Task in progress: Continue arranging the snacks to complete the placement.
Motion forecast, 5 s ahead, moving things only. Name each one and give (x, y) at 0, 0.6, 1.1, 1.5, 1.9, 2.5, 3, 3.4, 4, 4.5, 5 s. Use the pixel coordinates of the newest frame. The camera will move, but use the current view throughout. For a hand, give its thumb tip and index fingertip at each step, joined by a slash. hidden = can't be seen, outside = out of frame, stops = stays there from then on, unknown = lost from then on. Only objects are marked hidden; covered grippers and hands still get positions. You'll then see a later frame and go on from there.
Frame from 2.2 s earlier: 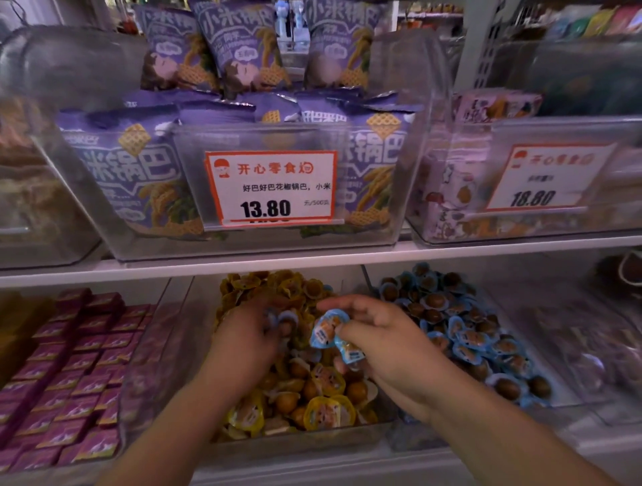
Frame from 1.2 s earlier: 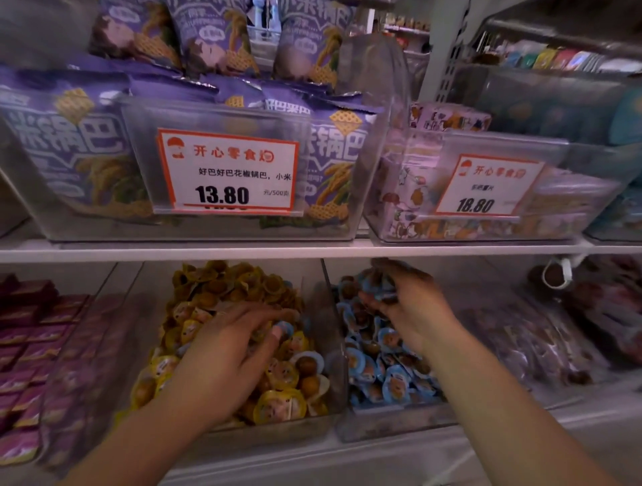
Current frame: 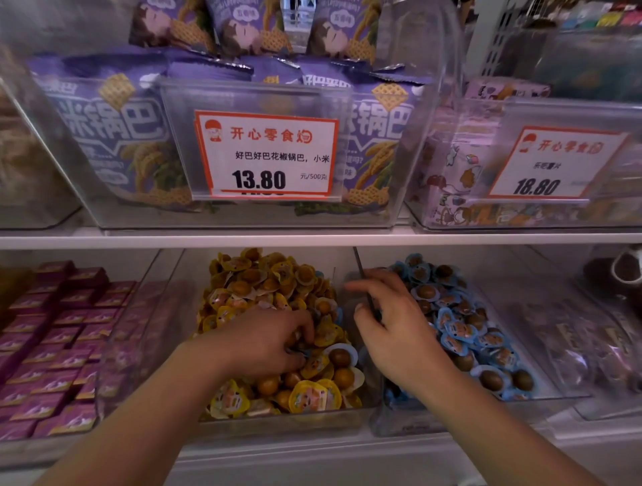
blue egg-shaped snack pack: (297, 347) (286, 331) (223, 294) (214, 286) (272, 300) (450, 314) hidden hidden hidden hidden hidden
blue egg-shaped snack pack: hidden hidden hidden hidden hidden hidden hidden hidden (131, 338) (253, 343) (216, 306)
left hand: (306, 360)/(313, 335) (297, 340)/(298, 337) (235, 291)/(247, 294) (226, 277)/(234, 276) (284, 303)/(292, 271) (351, 318)/(349, 273) (192, 308)/(210, 297) (94, 362)/(126, 333) (123, 324)/(154, 304) (271, 355)/(277, 313) (216, 297)/(215, 293)
right hand: (358, 302)/(342, 285) (356, 303)/(342, 287) (328, 354)/(315, 341) (301, 309)/(285, 290) (293, 272)/(258, 284) (440, 271)/(435, 279) (424, 272)/(404, 266) (193, 348)/(187, 318) (260, 350)/(254, 327) (274, 341)/(267, 328) (286, 312)/(308, 299)

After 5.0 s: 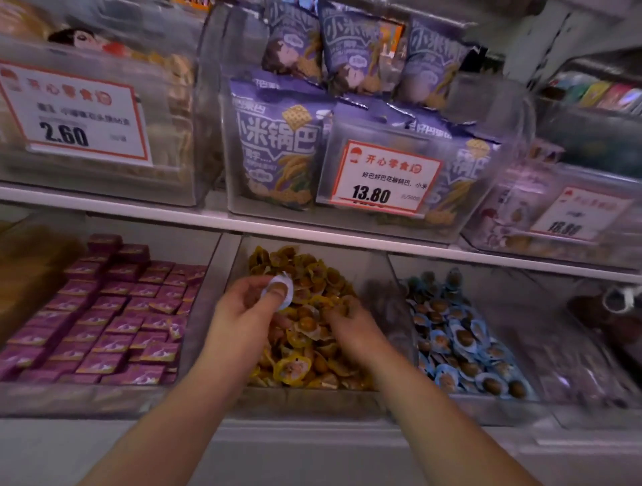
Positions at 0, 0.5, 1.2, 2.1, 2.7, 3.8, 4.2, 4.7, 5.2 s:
blue egg-shaped snack pack: (278, 292) (274, 273) (276, 278) (274, 277) (275, 309) (308, 291) (347, 300) (380, 310) (452, 324)
bunch of blue egg-shaped snack packs: hidden hidden hidden hidden (344, 356) (352, 313) (369, 316) hidden hidden
left hand: (279, 284)/(277, 280) (273, 270)/(271, 262) (277, 271)/(275, 267) (273, 271)/(273, 264) (289, 305)/(281, 299) (326, 291)/(326, 271) (366, 301)/(355, 266) (383, 323)/(394, 283) (378, 317)/(389, 301)
right hand: (322, 307)/(336, 299) (253, 349)/(242, 308) (310, 298)/(320, 303) (320, 254)/(300, 267) (334, 334)/(324, 313) (351, 298)/(327, 297) (361, 282)/(333, 289) (374, 302)/(361, 298) (453, 304)/(440, 301)

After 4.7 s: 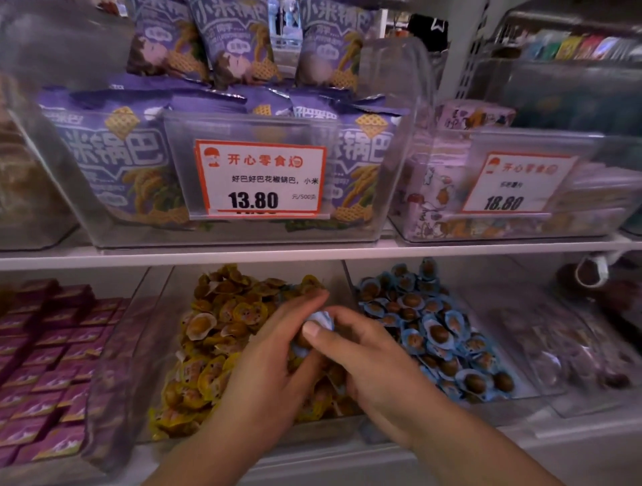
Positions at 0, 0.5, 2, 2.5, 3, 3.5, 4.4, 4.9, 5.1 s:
blue egg-shaped snack pack: (316, 327) (414, 325) hidden hidden hidden hidden hidden hidden hidden
bunch of blue egg-shaped snack packs: hidden hidden hidden hidden hidden (244, 352) (219, 350) (233, 341) (246, 324)
blue egg-shaped snack pack: hidden hidden hidden hidden (297, 385) (297, 385) (297, 385) (295, 367) (280, 341)
left hand: (323, 341)/(329, 293) (319, 334)/(332, 312) (243, 334)/(189, 282) (236, 331)/(223, 299) (247, 385)/(261, 330) (252, 352)/(268, 333) (231, 340)/(244, 329) (232, 328)/(243, 311) (233, 305)/(239, 288)
right hand: (304, 320)/(293, 316) (413, 301)/(398, 300) (259, 263)/(250, 279) (249, 271)/(240, 284) (284, 363)/(260, 347) (298, 331)/(288, 331) (307, 327)/(300, 337) (282, 371)/(285, 351) (275, 303)/(266, 316)

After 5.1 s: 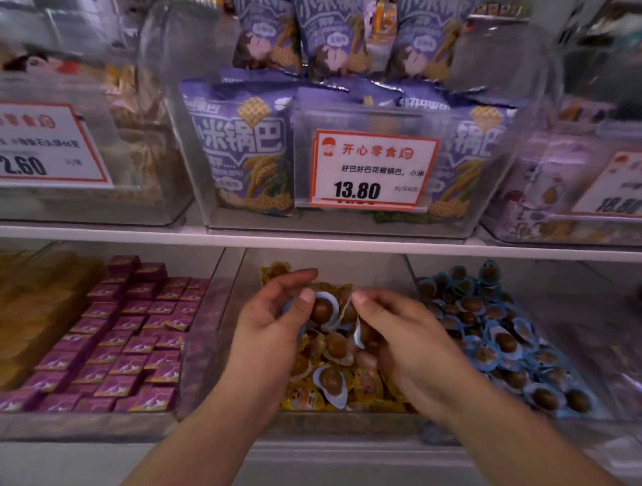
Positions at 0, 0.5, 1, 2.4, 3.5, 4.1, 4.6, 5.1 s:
bunch of blue egg-shaped snack packs: (319, 311) (372, 341) (469, 282) hidden hidden hidden hidden hidden
blue egg-shaped snack pack: (361, 329) (391, 364) hidden hidden hidden hidden hidden hidden
blue egg-shaped snack pack: (331, 382) (333, 380) (336, 377) (273, 323) (268, 313) (365, 320) hidden hidden
left hand: (308, 292)/(314, 275) (389, 333)/(369, 271) (365, 404)/(354, 364) (288, 324)/(297, 293) (285, 315)/(292, 286) (388, 331)/(363, 260) (370, 329)/(377, 306) (327, 345)/(336, 335)
right hand: (352, 293)/(340, 305) (361, 309)/(351, 300) (468, 268)/(460, 271) (306, 320)/(302, 295) (307, 309)/(309, 311) (356, 314)/(342, 308) (476, 269)/(445, 269) (416, 307)/(416, 285)

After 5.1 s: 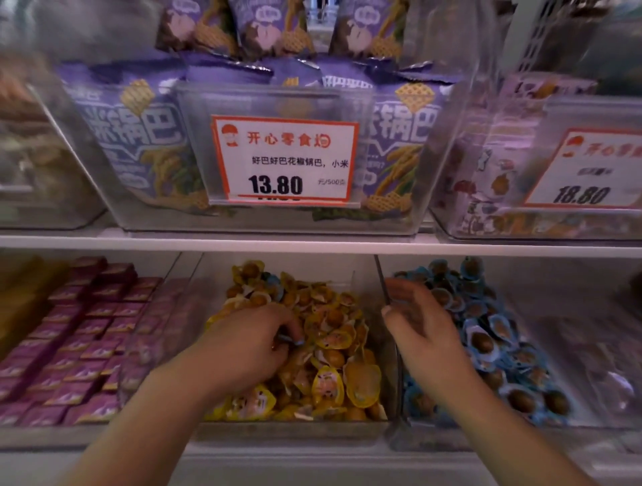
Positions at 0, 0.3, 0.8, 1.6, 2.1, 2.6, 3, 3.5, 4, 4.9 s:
blue egg-shaped snack pack: (291, 339) (267, 299) (231, 328) (234, 334) (227, 328) (246, 340) (253, 350) (231, 325) (243, 305) (486, 296)
blue egg-shaped snack pack: hidden hidden hidden hidden hidden (313, 366) (325, 358) (295, 345) (318, 315) (499, 330)
left hand: (288, 348)/(300, 336) (271, 295)/(280, 290) (239, 327)/(241, 306) (241, 333)/(247, 318) (229, 325)/(231, 304) (265, 328)/(264, 328) (275, 350)/(273, 334) (246, 319)/(251, 294) (253, 304)/(255, 278) (357, 331)/(366, 309)
right hand: (380, 307)/(380, 284) (383, 308)/(380, 282) (253, 290)/(257, 291) (227, 262)/(231, 279) (261, 279)/(267, 298) (316, 356)/(275, 315) (316, 362)/(314, 339) (283, 368)/(268, 325) (309, 288)/(301, 276) (473, 296)/(465, 288)

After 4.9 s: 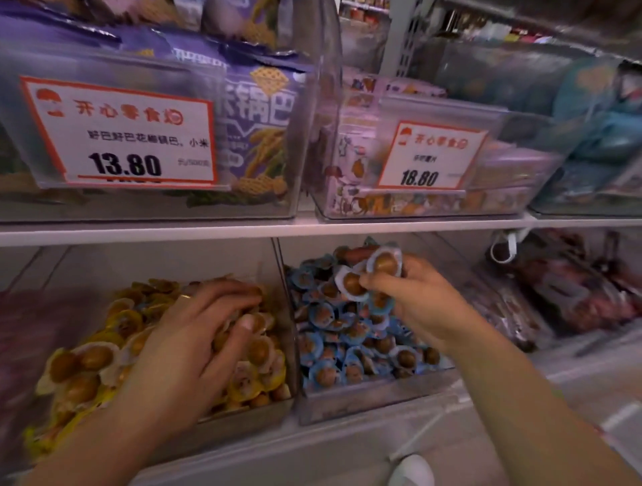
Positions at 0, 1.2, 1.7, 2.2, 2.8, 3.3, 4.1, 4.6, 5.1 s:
blue egg-shaped snack pack: hidden hidden hidden (201, 299) (204, 322) (107, 338) outside outside outside
left hand: (250, 319)/(263, 296) (178, 370)/(188, 330) (185, 385)/(194, 332) (205, 368)/(205, 365) (187, 350)/(183, 315) (129, 346)/(97, 372) outside outside outside
right hand: (360, 274)/(353, 267) (94, 328)/(113, 306) (109, 324)/(122, 317) (172, 303)/(182, 309) (194, 302)/(171, 309) (170, 288)/(167, 272) (122, 305)/(138, 294) (119, 294)/(132, 303) (113, 321)/(127, 311)

